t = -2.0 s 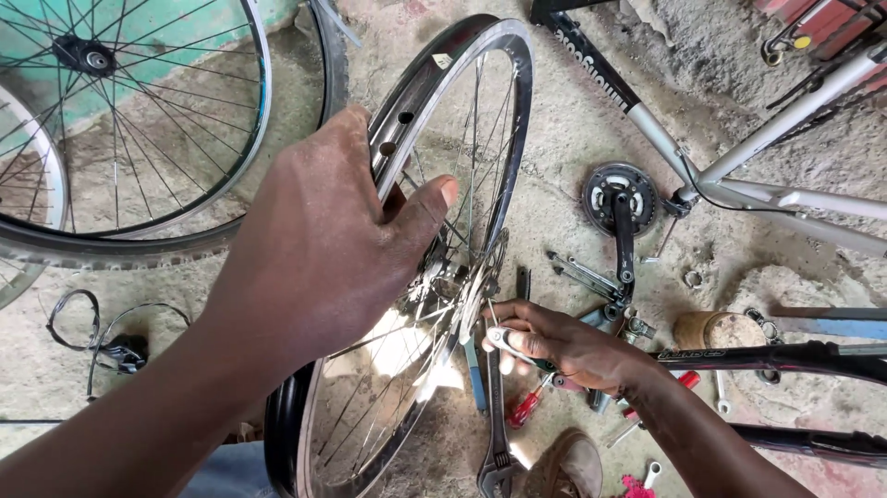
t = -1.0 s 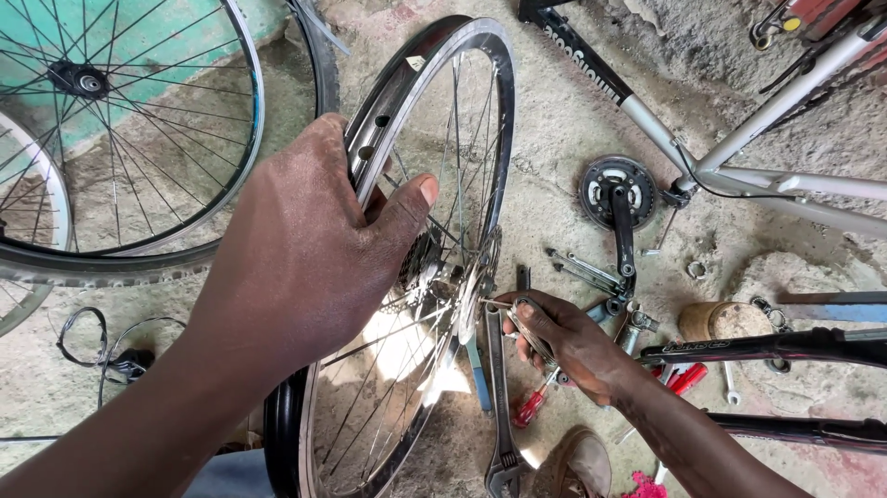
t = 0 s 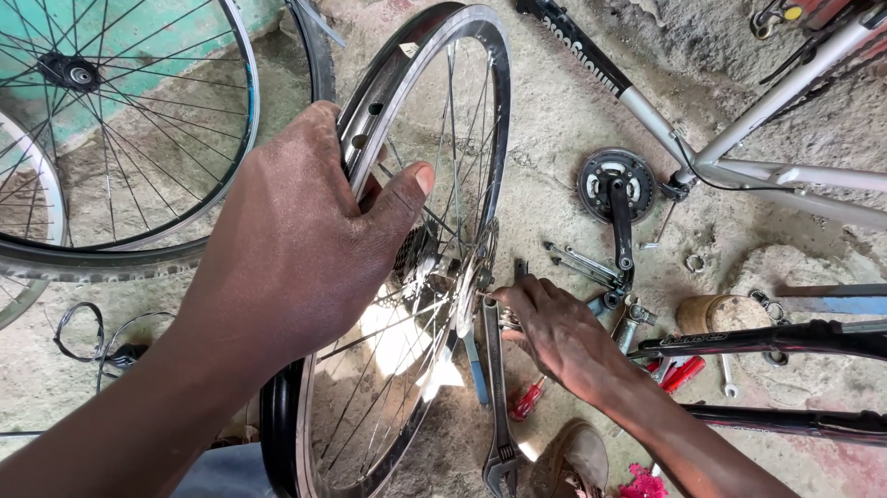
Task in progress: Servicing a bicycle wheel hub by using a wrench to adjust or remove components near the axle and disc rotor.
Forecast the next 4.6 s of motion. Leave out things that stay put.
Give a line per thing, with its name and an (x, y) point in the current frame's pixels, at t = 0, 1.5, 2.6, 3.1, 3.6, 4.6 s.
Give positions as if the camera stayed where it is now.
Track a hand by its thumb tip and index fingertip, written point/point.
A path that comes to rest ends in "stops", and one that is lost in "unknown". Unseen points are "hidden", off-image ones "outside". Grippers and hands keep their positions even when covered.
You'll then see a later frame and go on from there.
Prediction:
folding hex key multi-tool: (511, 318) (526, 312) (516, 314) (517, 316) (528, 305) hidden
left hand: (429, 181)/(373, 202) (419, 170)/(364, 199) (415, 172)/(365, 188) (406, 176)/(357, 201) (400, 168)/(355, 195) (396, 159)/(384, 160)
right hand: (514, 309)/(496, 294) (520, 333)/(521, 283) (528, 309)/(517, 286) (501, 326)/(509, 298) (523, 312)/(521, 307) (477, 287)/(478, 289)

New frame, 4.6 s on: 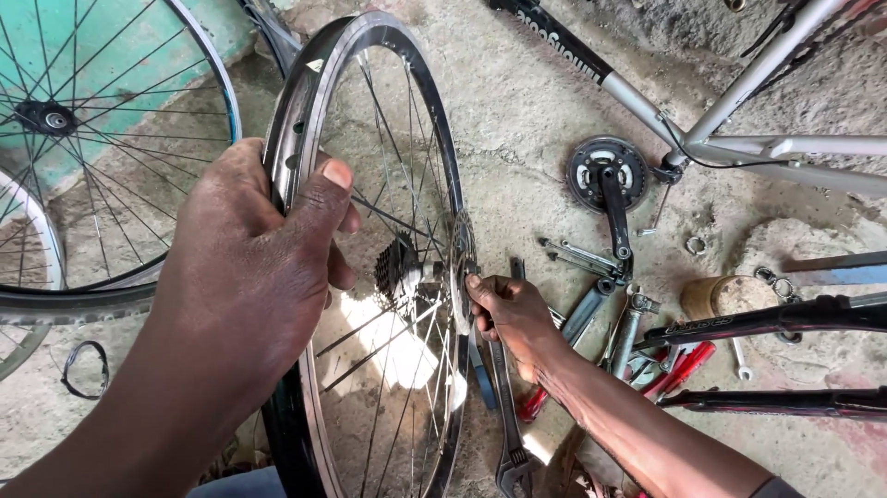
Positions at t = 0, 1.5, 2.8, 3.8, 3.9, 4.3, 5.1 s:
left hand: (347, 174)/(342, 174) (364, 178)/(345, 194) stops

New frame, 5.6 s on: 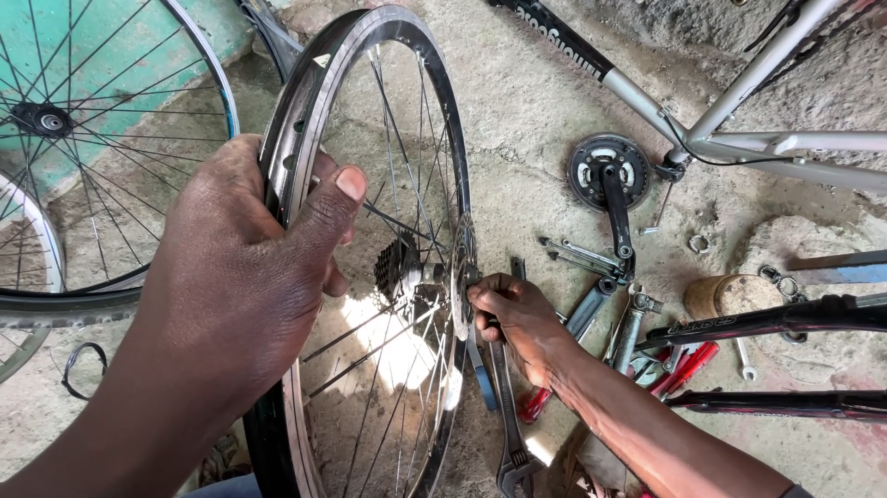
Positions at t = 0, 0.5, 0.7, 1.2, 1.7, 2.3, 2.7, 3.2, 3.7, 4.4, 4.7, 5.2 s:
left hand: (361, 182)/(342, 194) (359, 183)/(337, 199) (361, 185)/(341, 197) (366, 187)/(347, 199) (370, 188)/(347, 201) (370, 189)/(347, 198) (373, 191)/(349, 197) (375, 193)/(346, 201) (379, 206)/(357, 205) stops
right hand: (472, 298)/(473, 294) (496, 294)/(497, 284) (488, 289)/(487, 285) (471, 301)/(474, 285) (470, 284)/(474, 281) (469, 282)/(477, 287) (471, 283)/(474, 281) (480, 283)/(475, 280) (481, 274)/(488, 283) (476, 286)/(481, 281) (476, 274)/(487, 283) (476, 278)/(486, 287)

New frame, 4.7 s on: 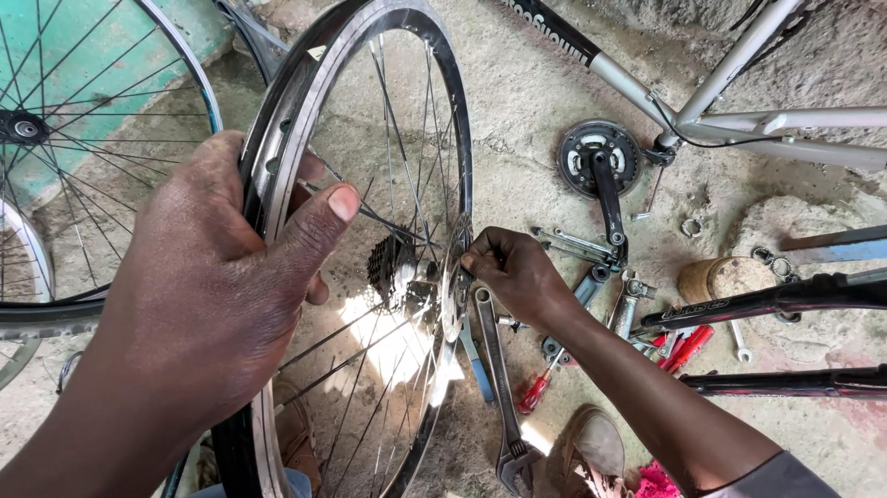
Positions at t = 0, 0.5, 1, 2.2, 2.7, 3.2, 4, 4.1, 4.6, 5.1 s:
left hand: (356, 199)/(327, 196) (352, 199)/(323, 196) (357, 203)/(324, 193) (361, 211)/(329, 197) (357, 212)/(328, 203) (359, 218)/(330, 205) (361, 214)/(334, 199) (360, 212)/(332, 196) (366, 216)/(335, 199) (367, 214)/(336, 206)

